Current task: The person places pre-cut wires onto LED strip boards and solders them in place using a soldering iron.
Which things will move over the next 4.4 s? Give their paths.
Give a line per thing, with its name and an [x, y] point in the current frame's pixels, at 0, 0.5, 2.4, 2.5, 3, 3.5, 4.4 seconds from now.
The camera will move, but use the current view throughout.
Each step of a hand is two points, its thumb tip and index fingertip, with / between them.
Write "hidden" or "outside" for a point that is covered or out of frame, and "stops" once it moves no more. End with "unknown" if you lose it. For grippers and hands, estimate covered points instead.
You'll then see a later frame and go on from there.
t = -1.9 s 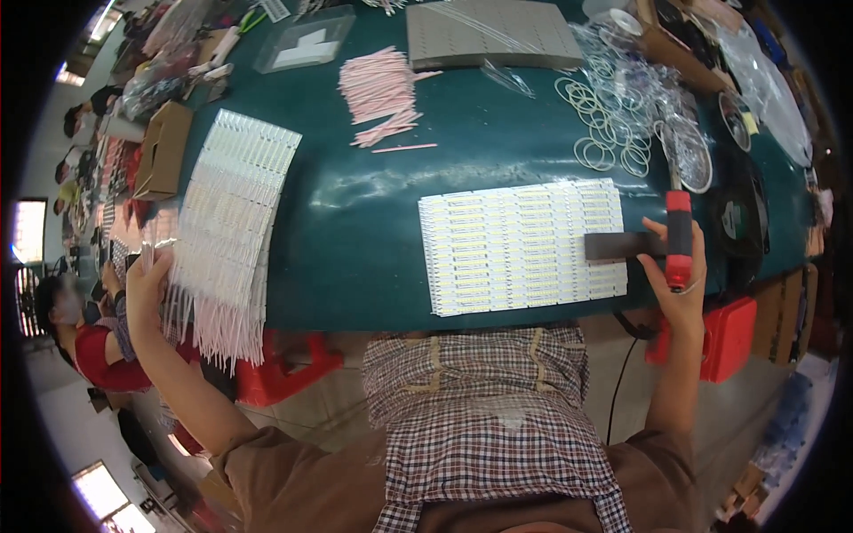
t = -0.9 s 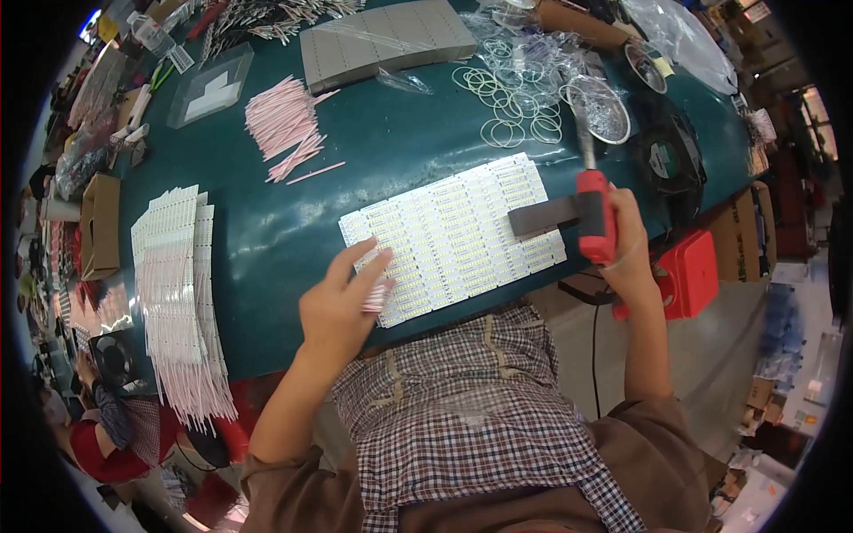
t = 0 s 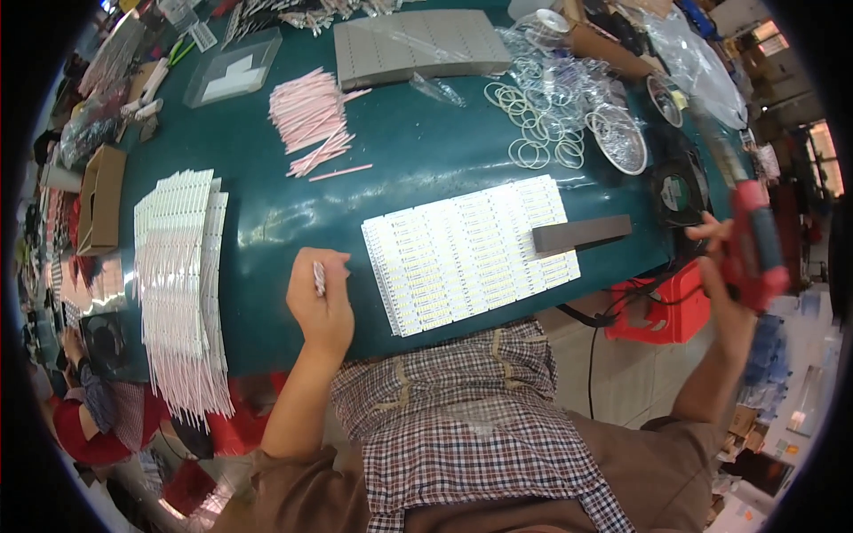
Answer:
red soldering gun: [754, 240] [651, 308] [518, 211] [500, 213] [600, 307] [655, 303] [555, 311]
bundle of pink and white wires: [320, 278] [560, 379] [463, 330] [454, 328] [550, 367] [312, 237] [344, 216]
left hand: [343, 256]/[342, 259] [574, 389]/[591, 345] [496, 319]/[486, 308] [491, 318]/[477, 301] [544, 369]/[534, 344] [331, 233]/[335, 232] [359, 228]/[354, 229]
right hand: [699, 261]/[713, 228] [622, 390]/[609, 298] [776, 401]/[764, 380] [695, 391]/[698, 382] [576, 376]/[541, 294] [602, 347]/[608, 282] [515, 364]/[513, 316]

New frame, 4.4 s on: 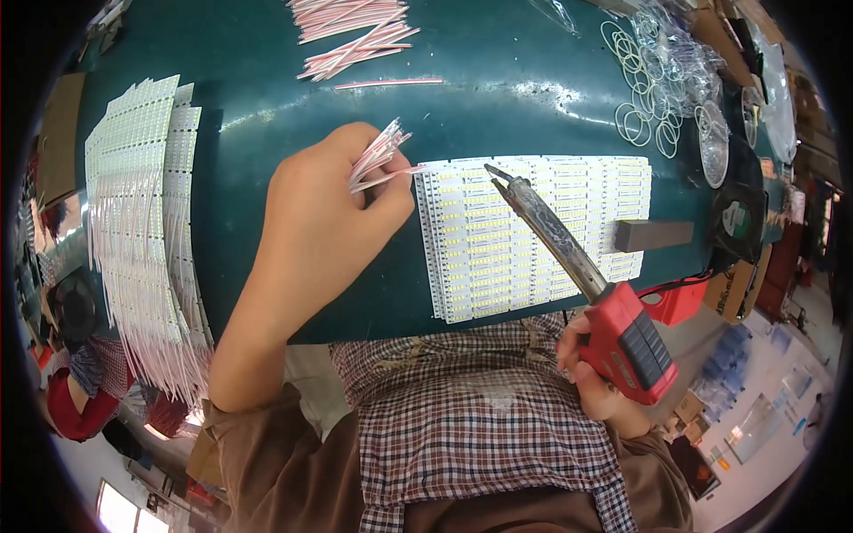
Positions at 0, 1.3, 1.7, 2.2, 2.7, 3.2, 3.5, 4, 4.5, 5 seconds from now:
red soldering gun: [618, 330] [590, 318] [599, 323] [599, 325] [611, 330] [610, 327] [613, 330] [597, 322] [604, 327] [597, 328]
bundle of pink and white wires: [378, 153] [394, 165] [400, 164] [395, 164] [402, 167] [372, 147] [369, 174] [399, 175] stops
left hand: [401, 176]/[392, 174] [410, 176]/[387, 183] [412, 178]/[378, 194] [412, 182]/[393, 184] [416, 186]/[388, 195] [380, 157]/[383, 169] [381, 173]/[371, 173] [415, 188]/[389, 202] [414, 187]/[389, 200] [419, 187]/[398, 191]
right hand: [563, 375]/[572, 320] [530, 343]/[532, 319] [537, 347]/[540, 330] [536, 348]/[540, 327] [540, 353]/[542, 336] [541, 353]/[543, 339] [555, 350]/[558, 344] [533, 349]/[535, 326] [535, 350]/[535, 327] [534, 350]/[537, 333]

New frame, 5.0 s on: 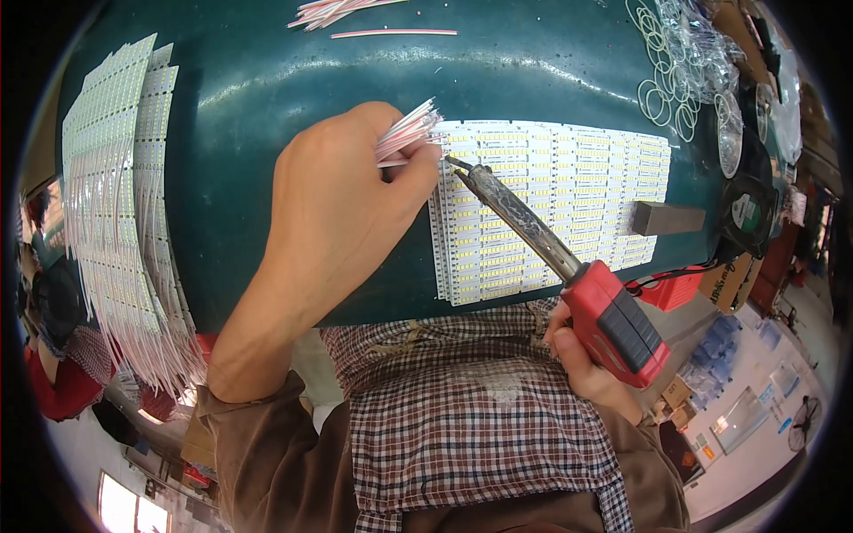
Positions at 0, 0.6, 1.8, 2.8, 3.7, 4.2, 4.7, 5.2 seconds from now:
red soldering gun: [609, 314] [621, 320] [609, 320] [606, 328] [620, 329] [623, 332] [619, 332] [603, 326]
bundle of pink and white wires: [407, 132] [393, 118] [402, 145] [406, 149] [390, 133] [357, 145] [402, 170] [405, 171]
left hand: [425, 150]/[401, 155] [397, 138]/[390, 147] [420, 162]/[394, 175] [421, 167]/[399, 173] [405, 150]/[402, 160] [390, 157]/[369, 162] [416, 199]/[396, 189] [424, 183]/[402, 190]
right hand: [542, 335]/[546, 316] [548, 340]/[550, 322] [539, 343]/[545, 319] [541, 346]/[547, 326] [549, 348]/[550, 329] [553, 351]/[553, 324] [548, 351]/[551, 331] [538, 348]/[545, 327]

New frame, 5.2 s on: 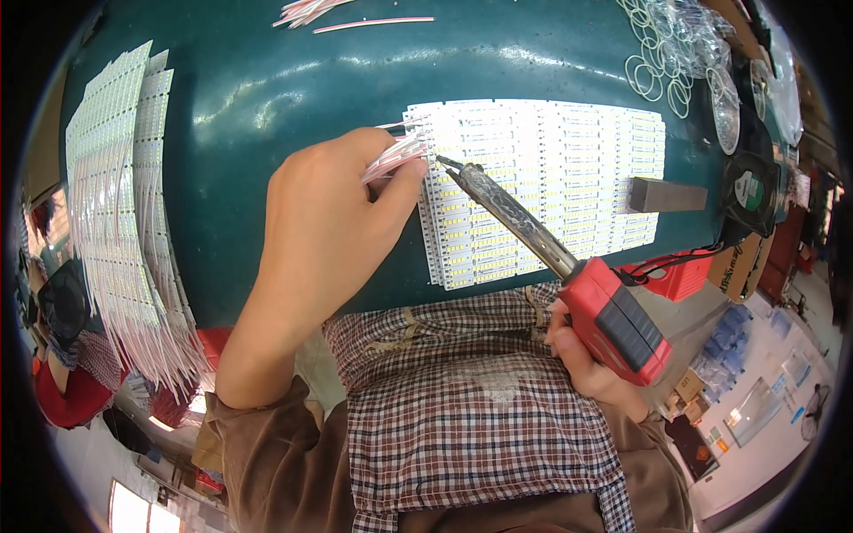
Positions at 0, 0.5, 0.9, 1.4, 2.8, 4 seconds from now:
bundle of pink and white wires: [393, 156] [394, 154] [396, 150] [399, 153] [375, 151] [393, 165]

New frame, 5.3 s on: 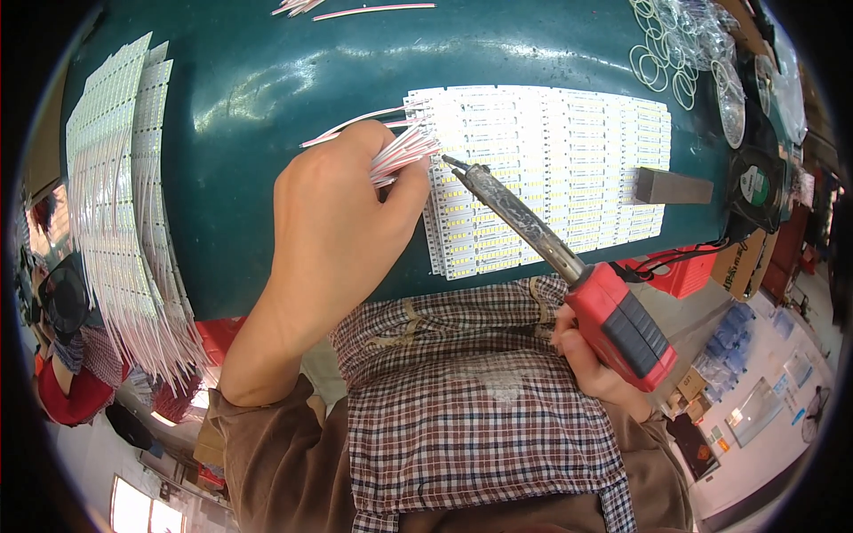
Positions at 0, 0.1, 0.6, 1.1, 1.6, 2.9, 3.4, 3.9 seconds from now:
red soldering gun: [613, 316] [608, 316] [603, 317] [615, 321] [633, 312] [623, 318] [601, 313] [607, 319]
bundle of pink and white wires: [401, 153] [401, 154] [399, 153] [403, 154] [196, 193] [371, 164] [394, 167] [396, 164]
left hand: [417, 163]/[397, 166] [416, 164]/[395, 168] [417, 165]/[395, 172] [417, 165]/[393, 170] [200, 155]/[231, 132] [403, 174]/[376, 174] [413, 178]/[389, 179] [414, 176]/[387, 191]
right hand: [547, 338]/[551, 314] [547, 337]/[553, 313] [545, 339]/[549, 317] [550, 341]/[556, 320] [562, 339]/[567, 305] [558, 339]/[562, 325] [541, 338]/[548, 315] [541, 340]/[548, 318]

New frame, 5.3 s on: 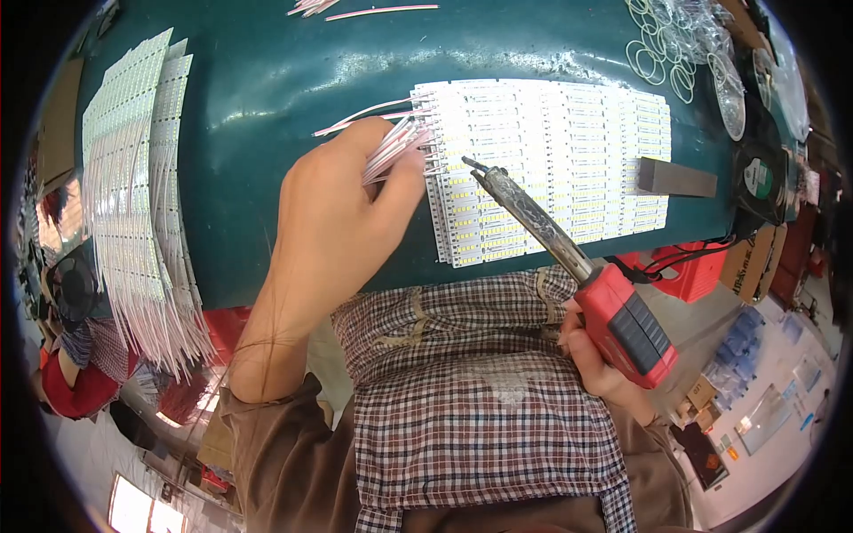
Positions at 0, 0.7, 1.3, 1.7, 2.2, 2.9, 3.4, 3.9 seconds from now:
red soldering gun: [618, 317] [620, 311] [608, 317] [606, 310] [618, 319] [621, 324] [679, 274] [705, 291]
bundle of pink and white wires: [392, 148] [294, 118] [407, 165] [409, 165] [409, 165] [402, 160] [401, 175] [399, 149]
left hand: [419, 162]/[397, 169] [332, 118]/[324, 117] [426, 174]/[401, 179] [422, 178]/[399, 183] [422, 178]/[398, 181] [422, 172]/[396, 169] [421, 188]/[395, 181] [422, 172]/[394, 168]
right hand: [555, 335]/[561, 315] [559, 332]/[566, 319] [553, 336]/[559, 316] [549, 335]/[553, 315] [554, 341]/[558, 322] [556, 344]/[561, 324] [622, 266]/[640, 256] [642, 299]/[662, 261]

